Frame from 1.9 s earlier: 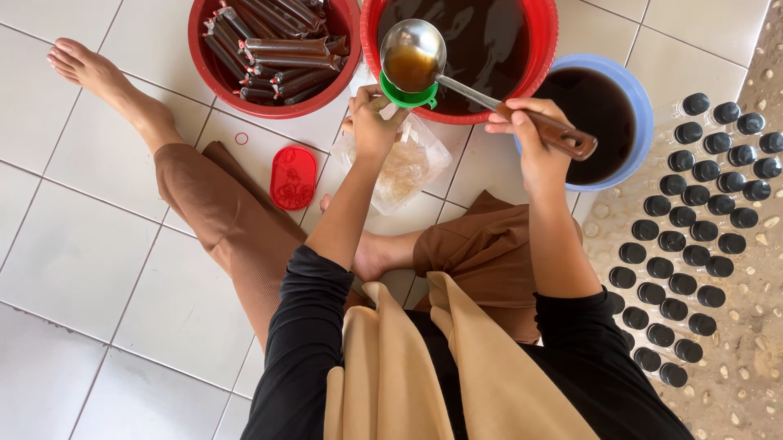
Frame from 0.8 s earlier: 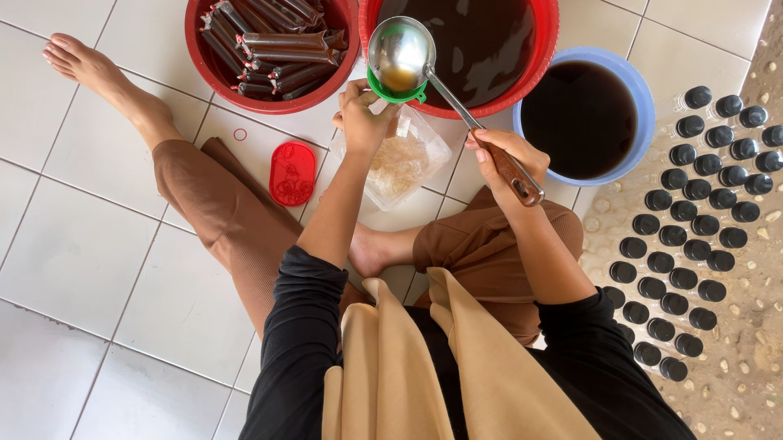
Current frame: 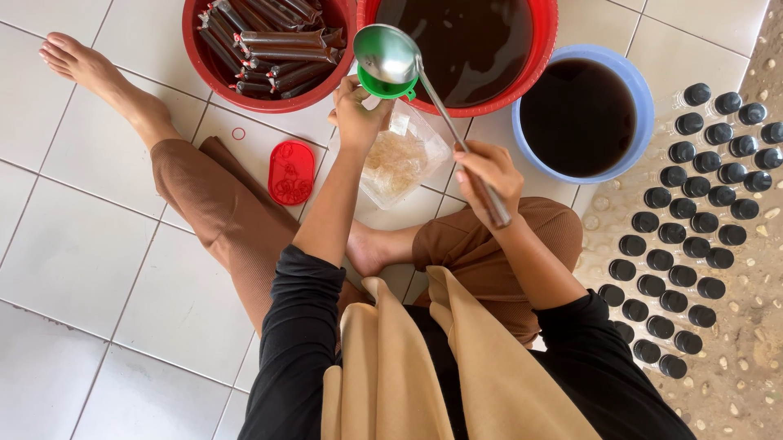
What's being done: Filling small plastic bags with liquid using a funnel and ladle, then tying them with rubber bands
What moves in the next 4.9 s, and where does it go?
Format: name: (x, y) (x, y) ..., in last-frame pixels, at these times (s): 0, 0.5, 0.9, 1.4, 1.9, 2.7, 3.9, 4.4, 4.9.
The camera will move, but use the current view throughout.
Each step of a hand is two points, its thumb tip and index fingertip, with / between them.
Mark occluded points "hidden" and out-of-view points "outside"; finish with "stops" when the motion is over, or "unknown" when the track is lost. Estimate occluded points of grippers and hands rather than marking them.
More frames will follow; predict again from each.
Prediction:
steel ladle with wooden handle: (438, 106) (482, 101) (433, 144) (434, 138) (439, 133) stops
green plastic funnel: (387, 81) (373, 61) (372, 73) (391, 102) (421, 89) (373, 166) (385, 148) stops
narrow plastic bag of brown liquid: (385, 121) (383, 115) (376, 121) (382, 138) (390, 155) (251, 187) (235, 182) (251, 189) (300, 201)
red rubber band: hidden hidden hidden hidden (344, 128) (344, 128) (360, 126) (297, 169) (316, 167)
left hand: (397, 96)/(389, 96) (383, 91)/(379, 89) (380, 102)/(373, 100) (392, 123)/(386, 133) (395, 138)/(392, 136) (253, 173)/(249, 170) (241, 176)/(237, 174) (255, 177)/(254, 175) (298, 185)/(296, 179)
right hand: (460, 172)/(455, 160) (483, 136)/(483, 125) (428, 202)/(417, 183) (422, 202)/(419, 172) (438, 110)/(440, 101) (367, 168)/(364, 159) (353, 121)/(357, 113) (294, 166)/(292, 163) (307, 181)/(308, 178)

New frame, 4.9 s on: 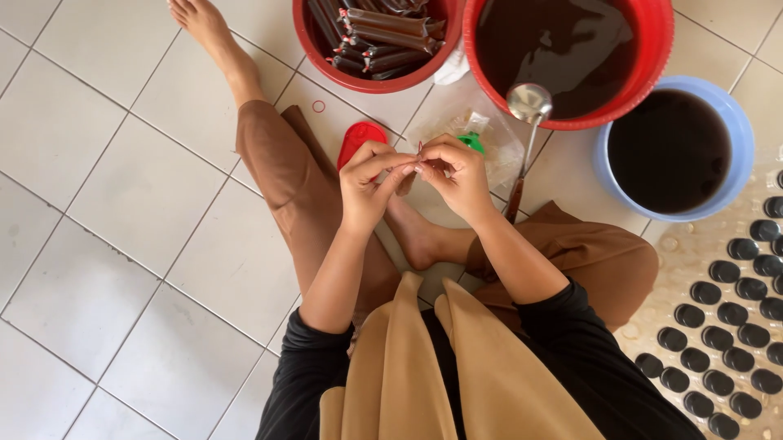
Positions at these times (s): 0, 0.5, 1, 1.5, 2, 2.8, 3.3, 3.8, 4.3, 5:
narrow plastic bag of brown liquid: (407, 181) (488, 174) (512, 156) (489, 179) (492, 185) (486, 181) (474, 158) (632, 265) (622, 201) (511, 172)
red rubber band: (420, 152) (490, 158) (520, 144) (498, 162) (496, 168) (493, 173) (496, 155) (537, 205) (540, 179) (519, 171)
left hand: (413, 165)/(414, 159) (498, 168)/(494, 168) (517, 151)/(511, 155) (498, 164)/(500, 160) (503, 174)/(505, 172) (493, 164)/(496, 166) (482, 142)/(480, 140) (573, 188)/(579, 190) (561, 165)/(558, 165) (525, 169)/(520, 169)
right hand: (415, 163)/(417, 161) (499, 154)/(497, 153) (534, 143)/(526, 140) (507, 162)/(536, 120) (499, 168)/(524, 132) (500, 171)/(509, 150) (554, 193)/(558, 172) (492, 230)/(490, 224) (514, 217)/(508, 220) (559, 183)/(558, 188)

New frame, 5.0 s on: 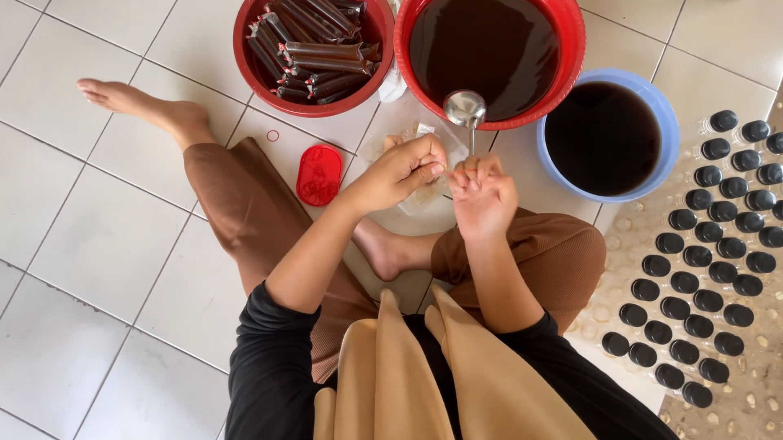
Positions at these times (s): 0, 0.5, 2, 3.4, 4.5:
narrow plastic bag of brown liquid: (432, 175) (413, 195) (420, 206) (426, 209) (422, 214)
red rubber band: (449, 175) (430, 187) (433, 180) (419, 195) (414, 204)
left hand: (444, 170)/(440, 171) (424, 190)/(428, 187) (435, 180)/(435, 181) (414, 195)/(417, 191) (413, 203)/(409, 205)
right hand: (485, 181)/(486, 186) (477, 195)/(477, 182) (423, 189)/(442, 154) (420, 201)/(419, 197) (414, 208)/(425, 191)

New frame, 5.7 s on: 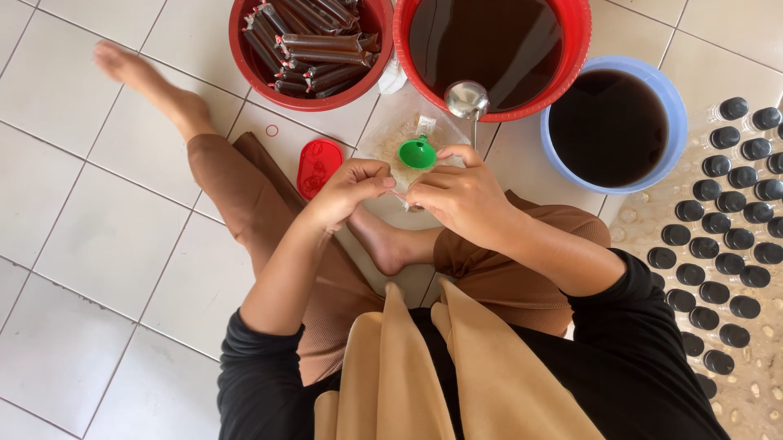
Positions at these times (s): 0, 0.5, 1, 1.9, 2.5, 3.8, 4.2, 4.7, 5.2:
narrow plastic bag of brown liquid: (412, 204) (406, 207) (412, 198) (399, 196) (423, 224) (422, 211) (423, 177) (418, 198) (418, 176)
red rubber band: (399, 193) (393, 186) (405, 181) (412, 176) (426, 197) (428, 188) (430, 161) (425, 168) (420, 167)
left hand: (391, 180)/(373, 195) (385, 182)/(382, 153) (411, 185)/(401, 141) (413, 171)/(415, 159) (436, 206)/(425, 206) (424, 174)/(422, 185) (428, 163)/(425, 169) (427, 168)/(423, 161) (421, 172)/(417, 163)
right hand: (413, 189)/(418, 203) (407, 190)/(405, 206) (416, 176)/(413, 186) (414, 174)/(420, 175) (427, 195)/(430, 183) (475, 186)/(452, 192) (433, 159)/(433, 139) (424, 156)/(449, 109) (414, 169)/(442, 95)

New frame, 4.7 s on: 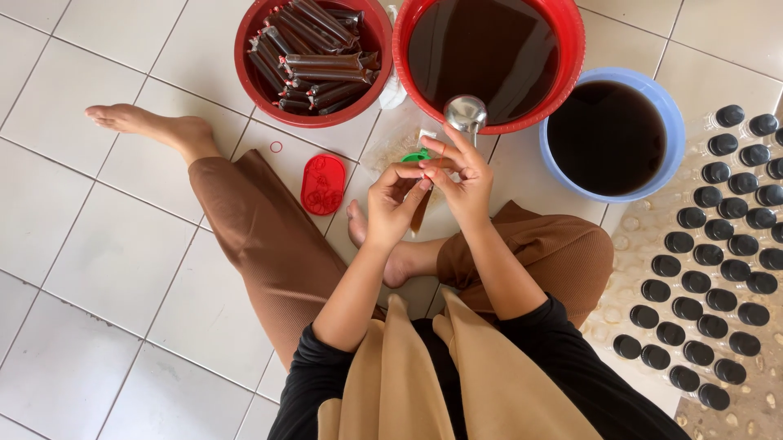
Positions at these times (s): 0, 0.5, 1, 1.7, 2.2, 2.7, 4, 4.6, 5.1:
narrow plastic bag of brown liquid: (420, 210) (419, 189) (420, 189) (426, 190) (410, 199) (423, 198) (412, 200) (410, 207) (425, 208)
red rubber band: (426, 181) (421, 180) (418, 182) (422, 183) (410, 191) (415, 176) (423, 181) (425, 178) (435, 178)
left hand: (428, 181)/(424, 175) (422, 185)/(418, 177) (403, 172)/(417, 170) (407, 199)/(401, 212) (410, 178)/(418, 162) (420, 175)/(418, 160) (417, 186)/(422, 184) (418, 173)/(423, 175) (439, 174)/(439, 175)
right hand: (424, 169)/(448, 123) (415, 182)/(441, 110) (416, 180)/(444, 100) (428, 186)/(444, 131) (412, 194)/(421, 183) (419, 180)/(424, 171) (432, 170)/(429, 170) (453, 172)/(446, 153) (437, 160)/(462, 111)

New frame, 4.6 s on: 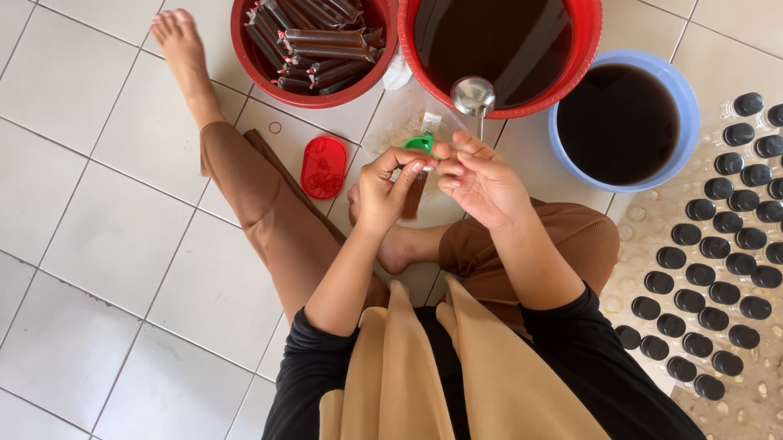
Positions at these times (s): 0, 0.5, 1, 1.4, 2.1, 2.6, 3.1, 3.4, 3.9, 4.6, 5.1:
narrow plastic bag of brown liquid: (415, 194) (431, 195) (439, 185) (441, 192) (424, 207) (433, 193) (438, 192) (422, 215) (409, 221) (344, 85) (316, 82)
red rubber band: (431, 164) (442, 163) (455, 171) (448, 177) (435, 168) (445, 179) (453, 178) (438, 180) (430, 184) (320, 61) (284, 86)
left hand: (424, 159)/(429, 161) (446, 160)/(446, 161) (451, 172)/(448, 171) (454, 179)/(448, 178) (431, 162)/(433, 165) (440, 179)/(443, 183) (454, 185)/(449, 177) (448, 190)/(424, 174) (441, 195)/(427, 168) (320, 188)/(319, 180) (342, 188)/(334, 178)
right hand: (460, 158)/(453, 138) (444, 145)/(471, 93) (448, 155)/(464, 105) (441, 161)/(457, 107) (444, 156)/(466, 116) (442, 165)/(449, 125) (452, 152)/(450, 124) (442, 169)/(461, 114) (423, 183)/(421, 152) (348, 112)/(352, 92) (395, 124)/(389, 115)

